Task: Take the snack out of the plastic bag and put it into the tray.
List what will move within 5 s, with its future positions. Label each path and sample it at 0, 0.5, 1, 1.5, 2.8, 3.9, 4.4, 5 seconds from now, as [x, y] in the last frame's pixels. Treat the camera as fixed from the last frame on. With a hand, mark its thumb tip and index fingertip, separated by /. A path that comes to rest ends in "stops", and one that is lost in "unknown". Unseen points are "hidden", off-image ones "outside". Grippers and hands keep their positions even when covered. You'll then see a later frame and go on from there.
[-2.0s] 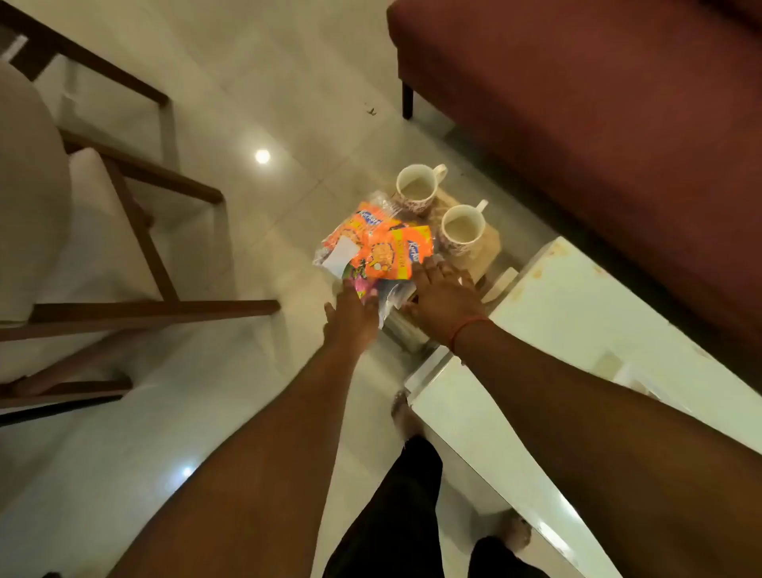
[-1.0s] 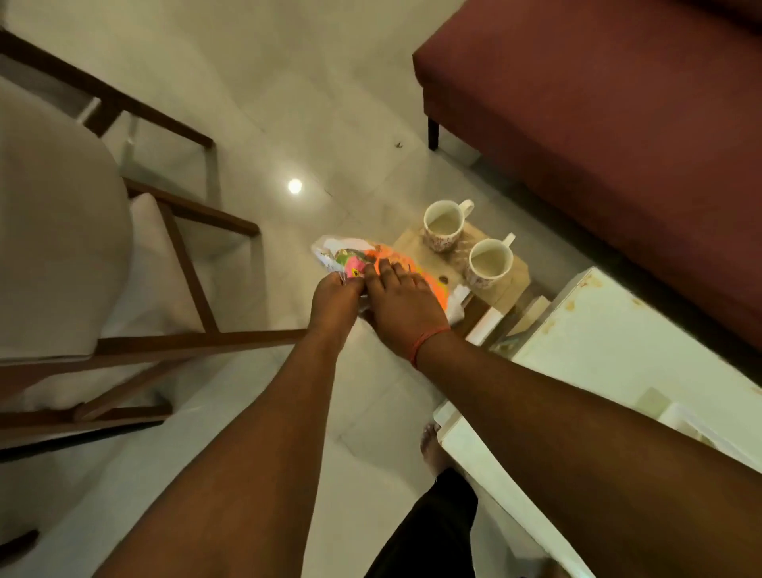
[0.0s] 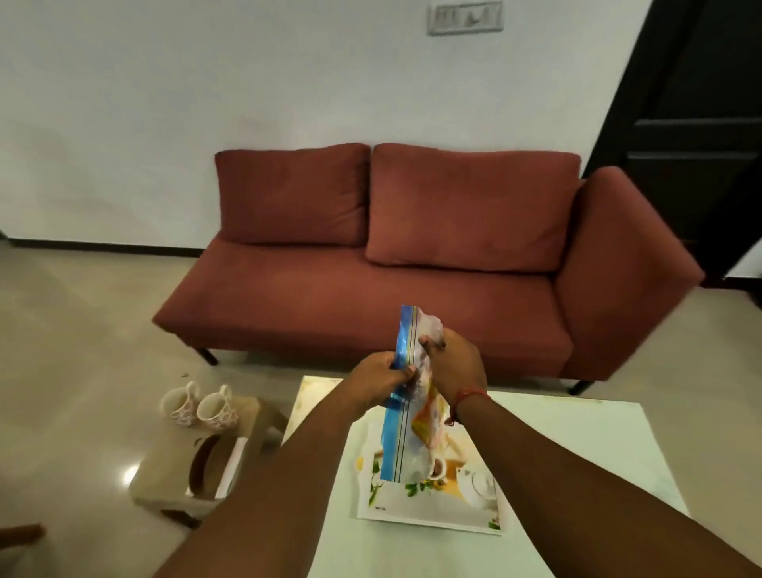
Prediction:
clear zip bag with blue seal: [412, 393] [437, 376] [421, 403] [465, 400] [460, 382] [406, 432] [386, 465] [390, 489]
orange Kurkure snack packet: hidden hidden hidden hidden hidden [420, 391] [488, 437] [454, 484]
orange Kurkure snack packet: hidden hidden hidden hidden hidden hidden [374, 473] [378, 496]
pink and green snack packet: hidden hidden hidden hidden hidden [389, 410] [370, 442] [375, 464]
left hand: [413, 367]/[413, 373] [435, 352]/[439, 360] [427, 366]/[433, 370] [463, 368]/[472, 371] [428, 335]/[438, 324] [373, 373]/[385, 369] [338, 424]/[346, 419] [343, 452]/[345, 445]
right hand: [423, 334]/[428, 350] [462, 342]/[465, 351] [438, 368]/[429, 366] [480, 371]/[470, 358] [513, 350]/[512, 340] [446, 393]/[441, 387] [496, 445]/[496, 437] [474, 496]/[474, 496]

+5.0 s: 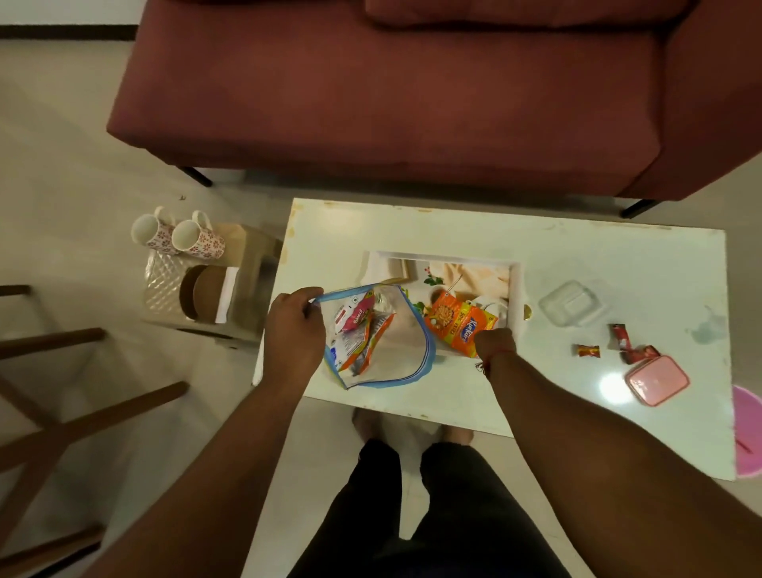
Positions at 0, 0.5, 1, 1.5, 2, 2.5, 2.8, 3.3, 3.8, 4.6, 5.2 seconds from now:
clear zip bag with blue seal: [375, 337] [427, 327] [352, 283] [316, 300] [363, 319] [447, 337] [399, 319] [332, 298] [312, 303] [389, 311] [338, 305]
orange Kurkure snack packet: [458, 322] [448, 317] [437, 313] stops
orange Kurkure snack packet: [362, 342] [365, 318] [369, 286] [449, 303] hidden hidden hidden [471, 330] stops
pink and green snack packet: [354, 313] [413, 290] [347, 274] [310, 290] [352, 299] [375, 310] [391, 318] [467, 264] [413, 308] hidden hidden
orange Kurkure snack packet: hidden hidden hidden [324, 318] [370, 323] [357, 321] [349, 319] [338, 317] [318, 315] [369, 294] [417, 274]
left hand: [313, 299]/[318, 290] [357, 269]/[369, 257] [293, 241]/[305, 233] [262, 265]/[271, 256] [319, 274]/[328, 264] [372, 273]/[391, 263] [340, 270]/[353, 259] [268, 271]/[277, 263] [263, 269]/[272, 261] [339, 226]/[358, 225] [279, 275]/[296, 267]
right hand: [480, 336]/[480, 334] [394, 340]/[385, 322] [387, 284]/[371, 270] [431, 292]/[451, 305] [406, 300]/[396, 292] [424, 315]/[420, 300] [399, 311]/[389, 297] [488, 277]/[476, 283] [441, 296]/[437, 296] [392, 308]/[392, 298] [398, 273]/[395, 255]

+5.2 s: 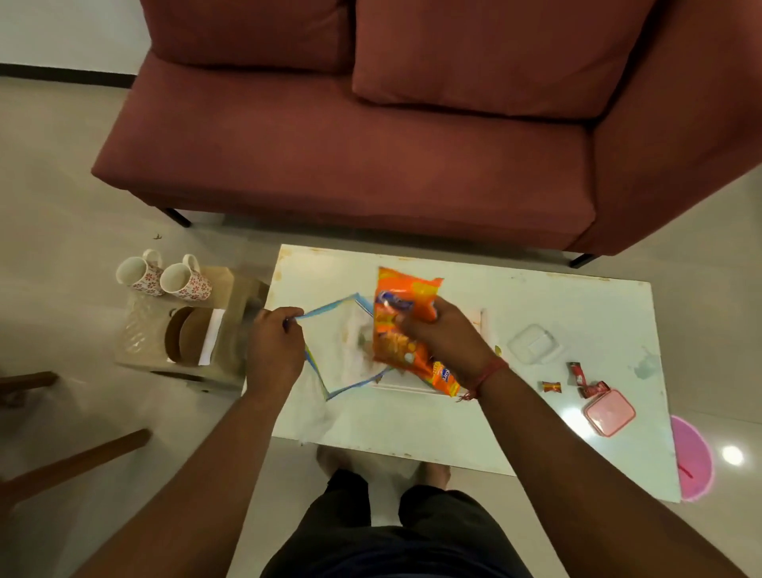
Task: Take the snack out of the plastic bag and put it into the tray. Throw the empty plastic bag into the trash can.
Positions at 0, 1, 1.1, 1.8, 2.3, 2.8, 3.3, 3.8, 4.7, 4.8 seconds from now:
clear zip bag with blue seal: [339, 348] [319, 350] [330, 348] [488, 305] [569, 340] [556, 336] [497, 321] [551, 344] outside outside
orange Kurkure snack packet: [405, 319] [388, 302] stops
left hand: [287, 321]/[302, 313] [276, 289]/[295, 292] [290, 279]/[309, 283] [417, 293]/[438, 284] [478, 298]/[485, 307] [458, 201]/[476, 235] [387, 253]/[382, 224] [466, 305]/[467, 230] outside/[728, 318] [749, 348]/[719, 317]
right hand: [398, 320]/[394, 304] [342, 324]/[356, 295] [358, 317]/[361, 300] [586, 316]/[583, 300] [688, 305]/[699, 309] [639, 331]/[633, 310] [627, 320]/[649, 320] [624, 388]/[660, 305] outside outside

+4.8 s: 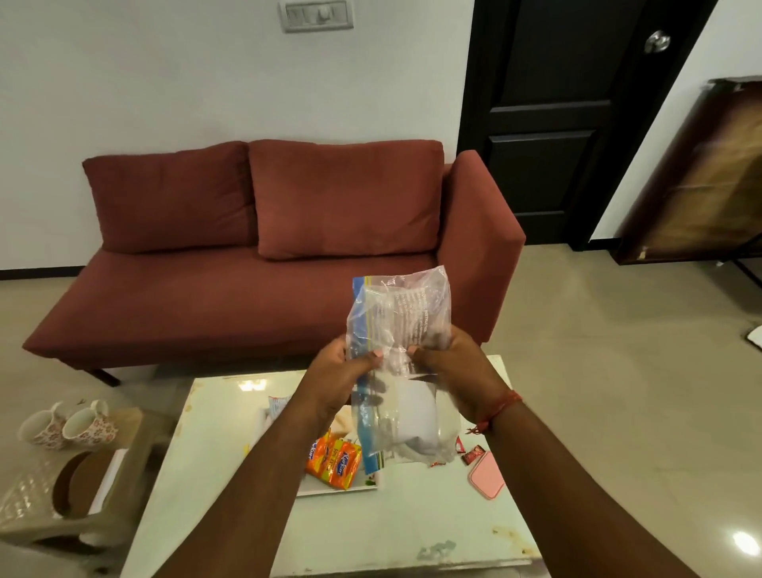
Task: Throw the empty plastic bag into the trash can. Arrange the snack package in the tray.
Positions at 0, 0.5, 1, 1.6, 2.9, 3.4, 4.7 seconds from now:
clear zip bag with blue seal: [402, 367] [417, 358] [448, 341] [569, 340] [570, 503] hidden hidden
left hand: [381, 351]/[377, 341] [368, 328]/[381, 327] [451, 332]/[436, 298] [578, 338]/[568, 340] [571, 469]/[569, 459] [541, 447]/[527, 424] [346, 469]/[348, 443]
right hand: [411, 353]/[404, 336] [466, 331]/[447, 327] [479, 354]/[470, 319] [566, 374]/[565, 343] [582, 519]/[597, 497] [547, 455]/[564, 444] [368, 451]/[371, 439]

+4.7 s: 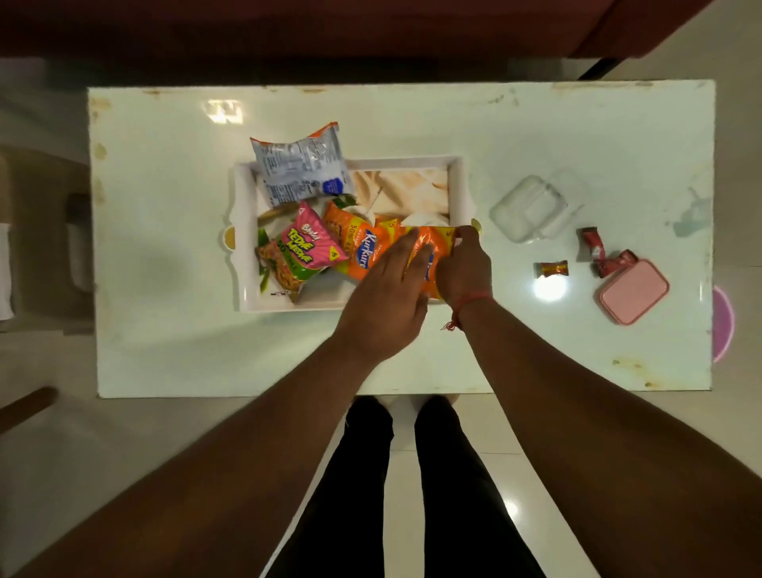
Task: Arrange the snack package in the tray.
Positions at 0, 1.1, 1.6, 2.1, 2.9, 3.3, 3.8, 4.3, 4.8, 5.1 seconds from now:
orange Kurkure snack packet: [358, 242] [365, 244] [413, 192] [452, 191] [467, 182] stops
orange Kurkure snack packet: [426, 260] [452, 259] stops
orange Kurkure snack packet: [301, 167] [301, 167] [301, 167] [301, 167] [296, 170] [332, 179] [398, 183] [416, 190] stops
left hand: [426, 291]/[427, 246] [371, 295]/[375, 284] [403, 242]/[399, 217] [465, 218]/[437, 198] [267, 177]/[250, 152] [279, 165]/[287, 175] [362, 201]/[351, 185] [388, 204]/[387, 201] [311, 209]/[317, 188] [272, 269]/[273, 245]
right hand: [454, 256]/[456, 233] [393, 248]/[405, 233] [453, 176]/[446, 172] [491, 173]/[486, 172] [318, 114]/[324, 153] [361, 188]/[360, 183] [455, 188]/[447, 167] [460, 198]/[457, 176] [377, 242]/[379, 221] [318, 218]/[331, 207]

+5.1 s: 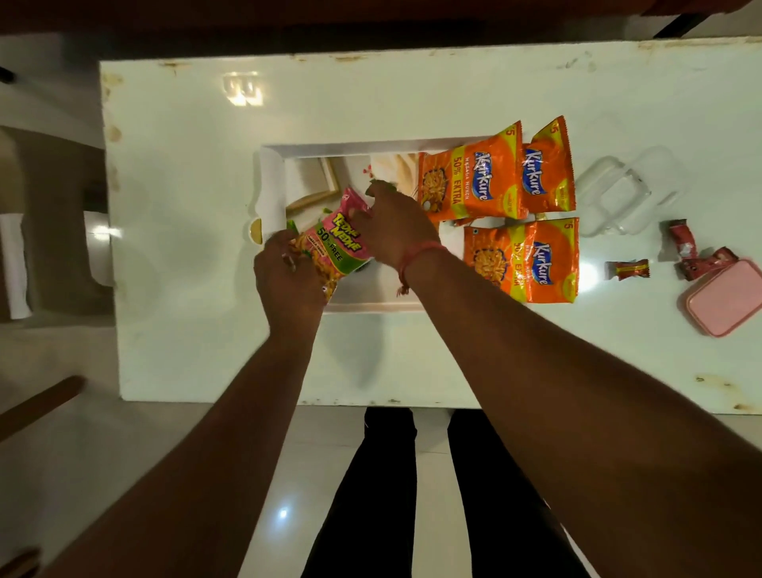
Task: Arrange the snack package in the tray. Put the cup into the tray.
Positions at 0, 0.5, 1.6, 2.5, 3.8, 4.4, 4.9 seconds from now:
pink and green snack packet: [333, 242] [376, 269] [487, 262] [471, 264] stops
white mug with red pattern: hidden hidden hidden outside outside outside [325, 168]
white mug with red pattern: outside outside outside outside outside [180, 185] [355, 271]
left hand: [302, 267]/[303, 239] [348, 282]/[356, 251] [394, 264]/[375, 235] [238, 272]/[206, 230] outside [67, 122]/[34, 29] [336, 212]/[373, 168]
right hand: [356, 209]/[368, 195] [418, 246]/[417, 248] [418, 253]/[435, 224] [263, 271]/[276, 205] outside [84, 207]/[93, 139] [327, 302]/[349, 236]

